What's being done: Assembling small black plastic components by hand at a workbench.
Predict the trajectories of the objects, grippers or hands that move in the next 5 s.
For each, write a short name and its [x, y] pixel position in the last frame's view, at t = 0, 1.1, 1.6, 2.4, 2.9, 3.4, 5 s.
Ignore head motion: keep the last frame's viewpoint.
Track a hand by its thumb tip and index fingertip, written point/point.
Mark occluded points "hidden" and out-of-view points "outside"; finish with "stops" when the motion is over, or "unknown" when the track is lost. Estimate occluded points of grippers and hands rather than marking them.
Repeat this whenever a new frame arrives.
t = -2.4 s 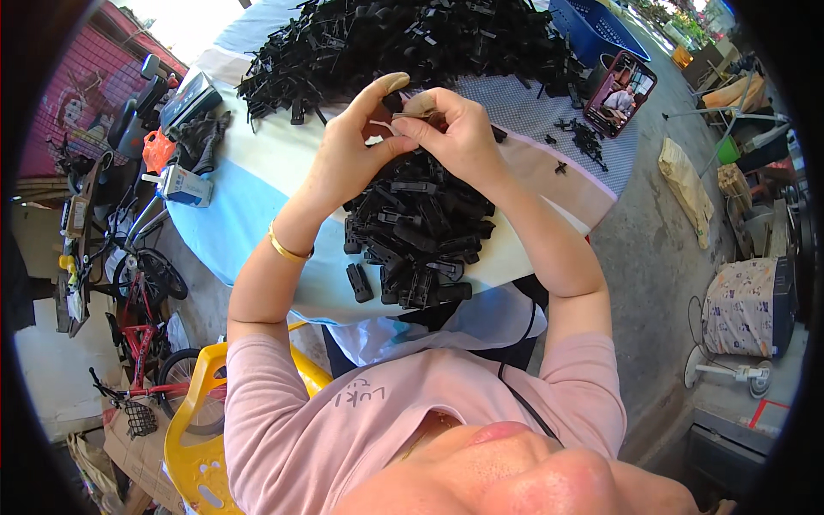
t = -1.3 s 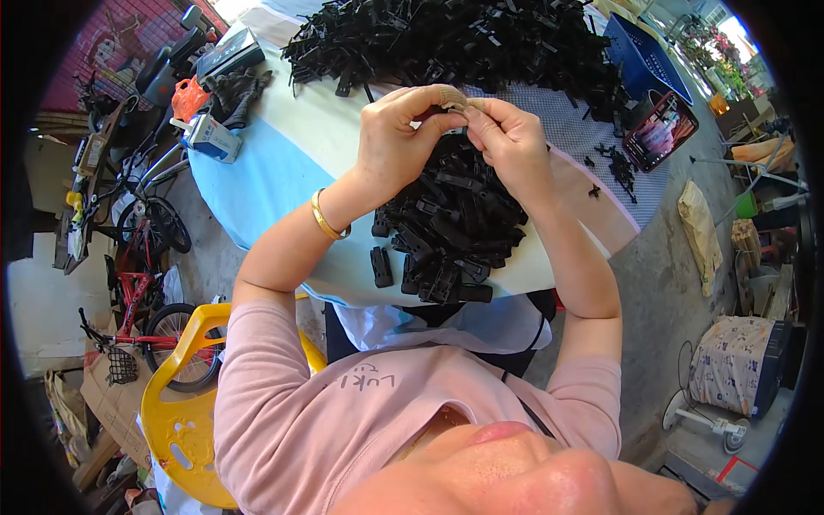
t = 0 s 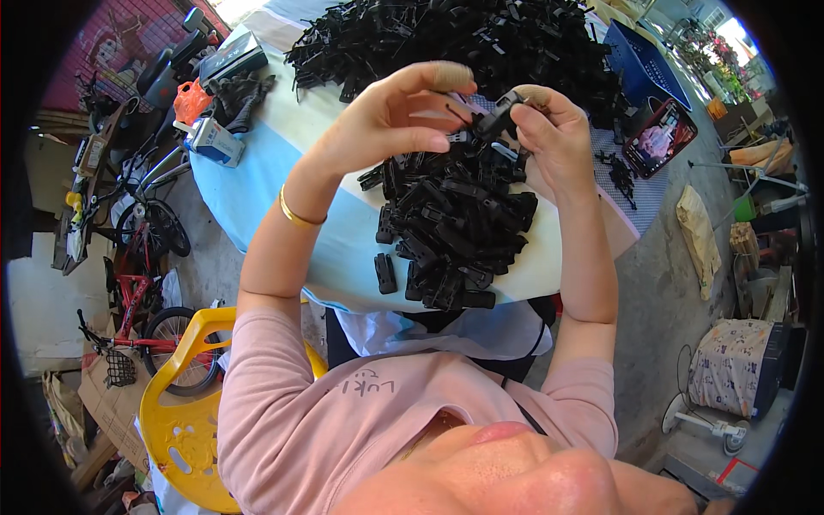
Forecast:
small metal hand tool: hidden [474, 116] [475, 123] [494, 96] [491, 102] [483, 120] [501, 115]
black plastic component: [498, 115] [459, 114] [454, 126] hidden hidden hidden hidden
black plastic component: hidden hidden hidden [424, 89] [460, 101] [462, 116] [474, 138]
left hand: [455, 142]/[472, 81] [468, 127]/[464, 100] [468, 132]/[463, 109] [411, 95]/[423, 85] [444, 94]/[459, 85] [471, 146]/[475, 101] [455, 155]/[470, 117]
right hand: [508, 114]/[504, 96] [484, 120]/[479, 124] [480, 123]/[473, 126] [503, 99]/[497, 96] [491, 108]/[491, 95] [462, 123]/[470, 105] [491, 121]/[479, 109]

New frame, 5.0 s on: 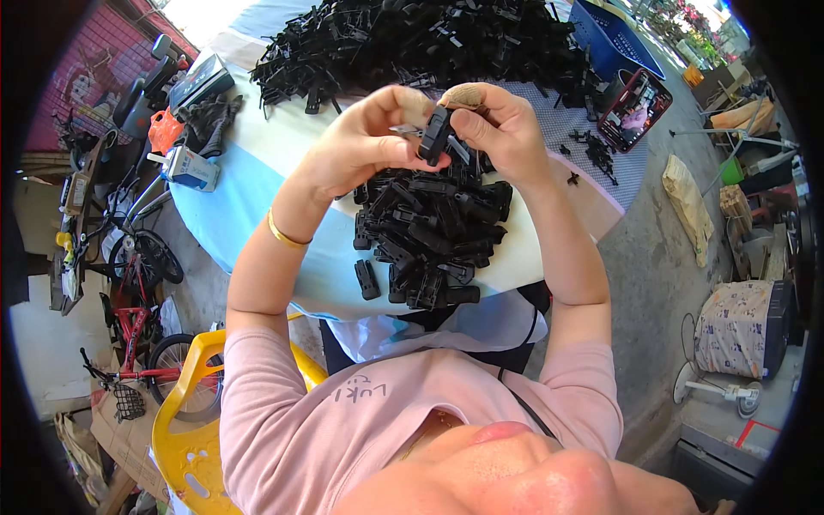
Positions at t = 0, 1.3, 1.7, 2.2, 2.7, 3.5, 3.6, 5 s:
small metal hand tool: [461, 107] [435, 117] [433, 120] [446, 99] [444, 95] [460, 105] [457, 110] [444, 112]
black plastic component: [435, 134] [425, 111] [422, 115] [430, 113] hidden hidden hidden hidden
black plastic component: hidden hidden hidden hidden [409, 89] [429, 112] [427, 119] [409, 104]
left hand: [416, 155]/[429, 114] [431, 125]/[426, 102] [432, 128]/[423, 110] [426, 127]/[422, 90] [400, 113]/[418, 106] [403, 125]/[409, 121] [418, 122]/[416, 116] [398, 87]/[416, 73]
right hand: [451, 115]/[438, 104] [444, 119]/[439, 125] [442, 121]/[438, 131] [461, 97]/[448, 106] [454, 94]/[454, 92] [442, 116]/[434, 99] [440, 121]/[430, 101] [440, 124]/[449, 103]

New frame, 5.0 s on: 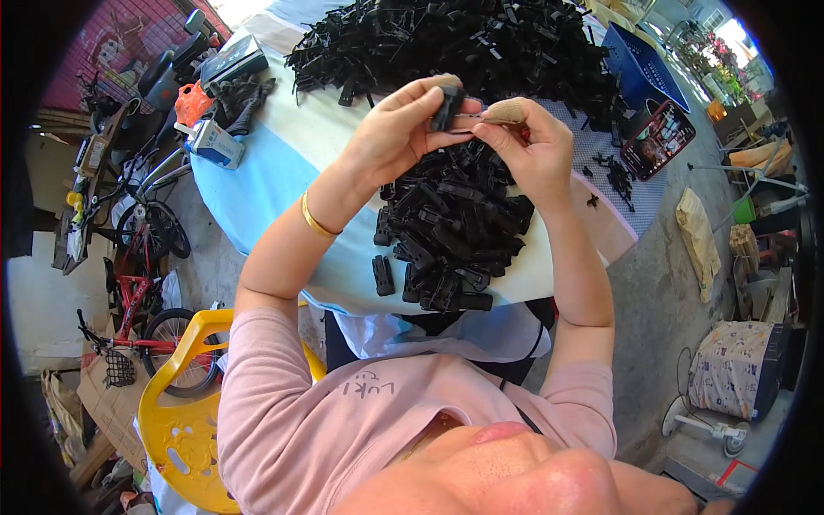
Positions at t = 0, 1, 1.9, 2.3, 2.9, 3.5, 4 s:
black plastic component: hidden hidden hidden [420, 95] [460, 124] [457, 103] [456, 113]
left hand: [438, 90]/[456, 79] [465, 130]/[468, 99] [414, 97]/[425, 83] [405, 104]/[415, 99] [446, 121]/[463, 120] [457, 120]/[455, 91] [462, 127]/[459, 108]
right hand: [475, 131]/[486, 112] [477, 125]/[464, 119] [493, 108]/[483, 105] [480, 111]/[479, 104] [477, 126]/[474, 100] [483, 117]/[474, 113] [476, 121]/[470, 123]

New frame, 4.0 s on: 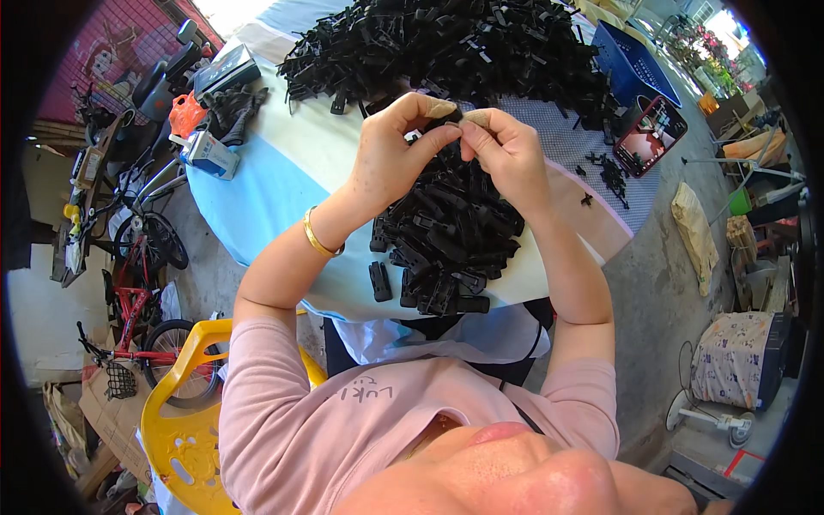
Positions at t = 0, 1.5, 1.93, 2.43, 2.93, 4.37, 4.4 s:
black plastic component: hidden hidden hidden [339, 86] [400, 94] [440, 114] [441, 113]
left hand: [450, 132]/[446, 113] [451, 137]/[451, 104] [450, 143]/[449, 112] [354, 101]/[327, 80] [409, 95]/[408, 80] [452, 137]/[438, 88] [447, 132]/[434, 89]
right hand: [464, 125]/[458, 127] [461, 127]/[450, 123] [464, 130]/[453, 132] [465, 126]/[460, 123] [451, 136]/[455, 103] [460, 125]/[467, 118] [463, 122]/[468, 117]

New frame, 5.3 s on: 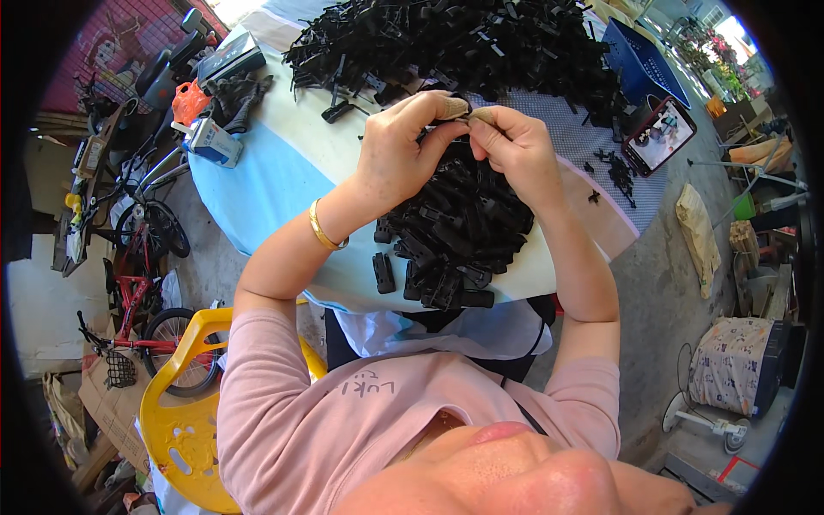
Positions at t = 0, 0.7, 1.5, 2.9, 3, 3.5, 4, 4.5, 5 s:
small metal hand tool: [465, 120] [486, 118] [466, 120] [491, 110] [492, 111] [464, 116] [487, 110] [485, 117] [462, 120]
black plastic component: hidden hidden hidden [459, 114] [459, 111] [452, 111] [427, 86] [459, 122] [447, 111]
left hand: [461, 126]/[454, 106] [471, 138]/[476, 102] [456, 131]/[454, 108] [463, 129]/[464, 95] [461, 127]/[461, 96] [460, 125]/[457, 101] [424, 86]/[424, 57] [464, 139]/[473, 98] [455, 129]/[455, 99]
right hand: [470, 124]/[462, 124] [471, 124]/[478, 110] [469, 121]/[458, 122] [473, 114]/[480, 107] [475, 114]/[479, 108] [473, 120]/[466, 123] [470, 122]/[474, 109] [467, 124]/[470, 113] [473, 119]/[459, 116]

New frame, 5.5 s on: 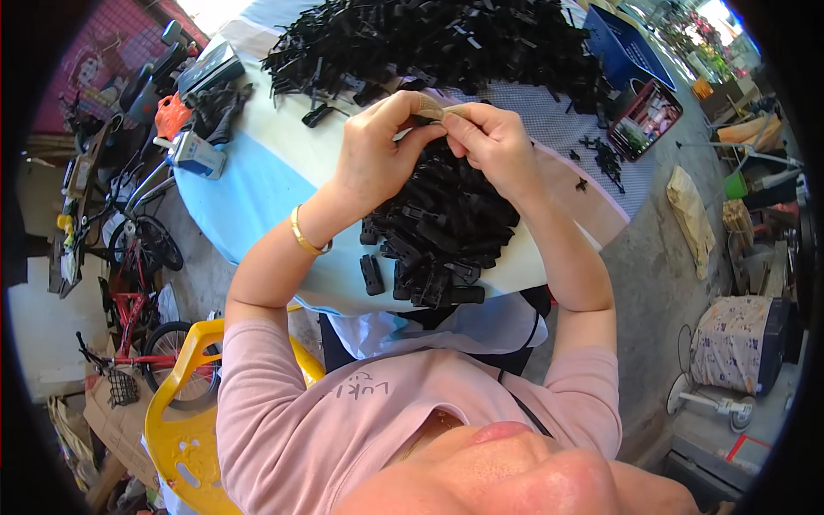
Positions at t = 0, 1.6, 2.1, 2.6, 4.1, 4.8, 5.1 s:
small metal hand tool: [440, 120] [448, 100] [438, 113] [442, 108] [448, 113] [443, 118] [490, 93]
black plastic component: [315, 115] [435, 108] [425, 108] [426, 107] [432, 104] [424, 118] hidden
left hand: [435, 127]/[431, 107] [440, 131]/[437, 82] [440, 123]/[437, 89] [435, 122]/[428, 80] [432, 122]/[434, 95] [438, 123]/[435, 108] [433, 148]/[437, 113]
right hand: [448, 118]/[438, 122] [455, 108]/[448, 105] [448, 116]/[435, 117] [450, 111]/[446, 105] [460, 114]/[457, 119] [451, 119]/[445, 128] [493, 89]/[480, 93]

